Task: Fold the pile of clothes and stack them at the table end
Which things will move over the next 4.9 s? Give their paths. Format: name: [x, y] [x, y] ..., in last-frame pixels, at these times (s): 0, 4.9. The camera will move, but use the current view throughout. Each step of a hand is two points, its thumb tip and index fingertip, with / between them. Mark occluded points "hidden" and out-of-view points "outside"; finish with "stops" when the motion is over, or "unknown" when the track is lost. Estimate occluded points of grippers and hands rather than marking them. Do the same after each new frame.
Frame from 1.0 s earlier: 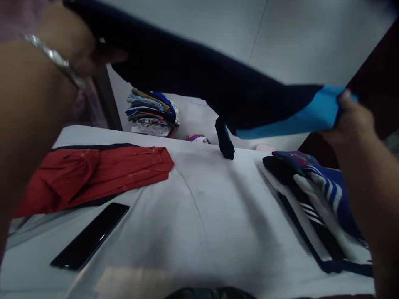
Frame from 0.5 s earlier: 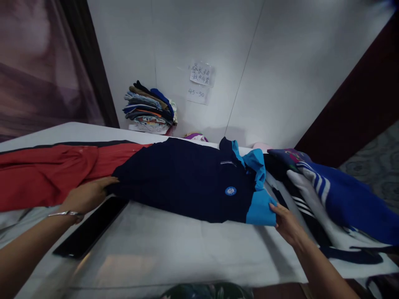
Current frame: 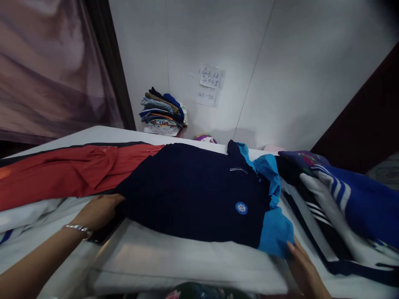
navy and light blue hooded jacket: [199, 193] [201, 172]
left hand: [112, 207]/[127, 202] [156, 160]/[144, 161]
right hand: [284, 243]/[276, 229] [272, 201]/[280, 194]

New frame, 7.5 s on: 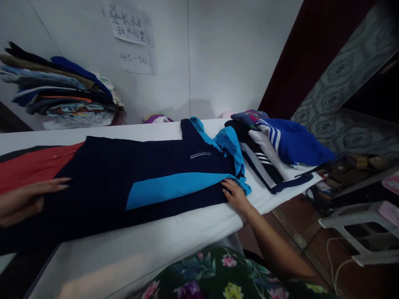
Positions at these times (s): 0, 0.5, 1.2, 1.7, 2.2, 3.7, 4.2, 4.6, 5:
navy and light blue hooded jacket: [153, 176] [150, 178] [155, 177] [153, 176] [160, 184] [169, 178] [163, 188] [163, 188] [166, 181]
right hand: [224, 189]/[218, 182] [229, 192]/[225, 179] [209, 202]/[208, 185] [200, 198]/[198, 180] [201, 201]/[197, 186] [193, 124]/[192, 124] [204, 167]/[208, 172] [200, 158]/[201, 160] [234, 128]/[227, 131]

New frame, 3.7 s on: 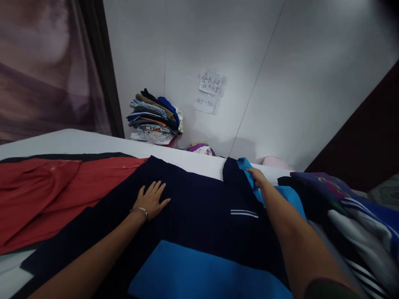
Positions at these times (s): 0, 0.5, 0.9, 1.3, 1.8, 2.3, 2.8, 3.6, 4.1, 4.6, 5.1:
navy and light blue hooded jacket: [203, 228] [197, 248] [195, 245] [205, 243] [199, 258] [203, 263] [192, 269] [191, 240] [200, 265] [206, 254] [204, 254]
left hand: [168, 198]/[165, 184] [169, 197]/[166, 184] [167, 171]/[177, 163] [159, 177]/[165, 176] [132, 206]/[140, 207] [123, 218]/[134, 216] [222, 232]/[225, 213] unknown
right hand: [246, 169]/[244, 168] [262, 248]/[265, 259] [255, 225]/[253, 226] [318, 204]/[304, 203] outside outside/[336, 298] outside [270, 222]/[258, 221] [289, 232]/[282, 236] [278, 229]/[275, 227] [270, 227]/[265, 217]

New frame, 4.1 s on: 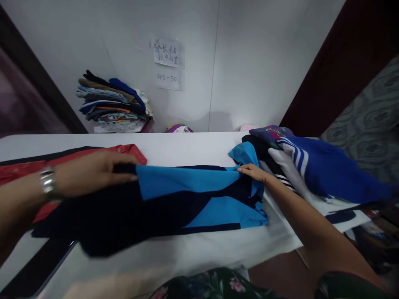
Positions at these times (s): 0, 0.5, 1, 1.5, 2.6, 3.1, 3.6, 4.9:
navy and light blue hooded jacket: [171, 201] [183, 200] [183, 202] [183, 200] [172, 195] [170, 197] [169, 197] [165, 197]
left hand: [136, 179]/[136, 172] [133, 178]/[128, 177] [128, 175]/[127, 172] [149, 187]/[145, 178] [145, 186]/[142, 176] [144, 185]/[142, 176] [144, 182]/[144, 176] [209, 187]/[206, 171]
right hand: [238, 170]/[236, 175] [232, 171]/[233, 172] [229, 172]/[228, 168] [210, 182]/[209, 173] [245, 156]/[250, 153] [262, 150]/[259, 145] [204, 215]/[200, 197] [223, 175]/[225, 161]

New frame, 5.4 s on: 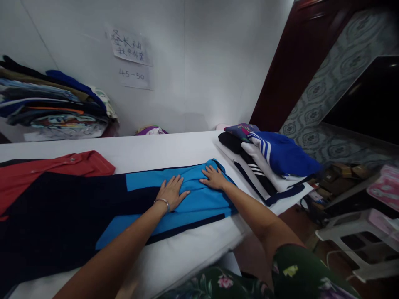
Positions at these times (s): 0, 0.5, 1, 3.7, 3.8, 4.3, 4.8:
navy and light blue hooded jacket: [142, 203] [142, 208] [150, 209] [157, 199] [157, 198] [154, 201] [165, 204]
left hand: [189, 191]/[183, 178] [191, 190]/[185, 177] [194, 197]/[187, 182] [191, 193]/[189, 180] [191, 194]/[189, 180] [190, 194]/[188, 181] [190, 202]/[187, 186]
right hand: [200, 180]/[202, 170] [203, 184]/[206, 172] [197, 180]/[199, 170] [233, 179]/[231, 167] [233, 179]/[231, 166] [196, 188]/[197, 176] [191, 186]/[191, 174]

